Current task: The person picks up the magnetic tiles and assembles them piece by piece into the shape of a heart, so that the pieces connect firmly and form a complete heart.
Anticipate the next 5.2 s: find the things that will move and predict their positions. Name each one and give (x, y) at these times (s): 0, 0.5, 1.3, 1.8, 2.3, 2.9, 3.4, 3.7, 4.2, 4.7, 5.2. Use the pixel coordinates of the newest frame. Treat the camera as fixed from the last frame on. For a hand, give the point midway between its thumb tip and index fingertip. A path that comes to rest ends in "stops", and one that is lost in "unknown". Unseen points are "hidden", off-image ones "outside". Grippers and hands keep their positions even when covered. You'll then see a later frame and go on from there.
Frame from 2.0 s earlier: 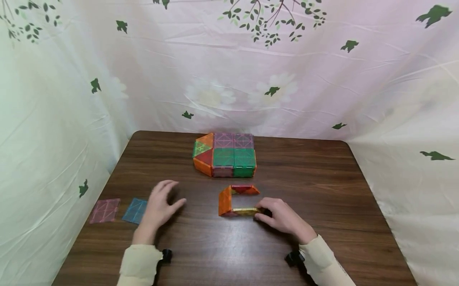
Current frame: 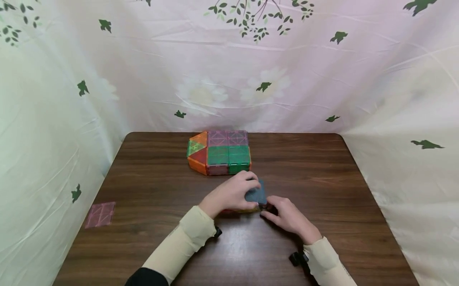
pink square magnetic tile: (100, 214) (100, 214) (100, 214) (100, 214) (125, 206) (153, 197) (223, 188) (236, 194) (235, 195) (234, 193) (230, 196)
small trapezoid magnetic tile assembly: (231, 196) (231, 196) (236, 198) (235, 199) (243, 194) (241, 194) (234, 200) (236, 203) (230, 200) (228, 197) (222, 186)
left hand: (262, 198) (266, 201) (228, 198) (219, 197) unknown
right hand: (265, 213) (269, 202) (255, 198) (255, 198) (264, 197) (262, 198) (253, 201) (253, 201) (253, 201) (251, 198) (246, 195)

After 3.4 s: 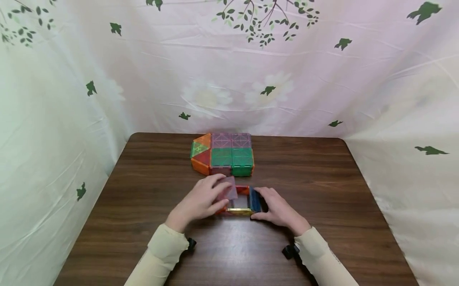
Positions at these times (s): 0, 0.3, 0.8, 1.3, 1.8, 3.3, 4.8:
blue square magnetic tile: (255, 200) (255, 201) (256, 200) (255, 198) (250, 196) (249, 180) (241, 190)
pink square magnetic tile: (227, 189) (239, 196) (238, 197) (237, 195) (233, 198) (231, 189) (220, 191)
small trapezoid magnetic tile assembly: (240, 201) (241, 204) (236, 200) (234, 198) (228, 187) (229, 175) (223, 180)
large green and purple magnetic tile assembly: (224, 153) (224, 153) (224, 153) (224, 153) (224, 153) (224, 153) (233, 154)
left hand: (231, 194) (245, 201) (231, 199) (225, 199) (223, 194) (214, 172) (232, 181)
right hand: (256, 203) (255, 204) (255, 203) (253, 200) (249, 197) (252, 179) (263, 153)

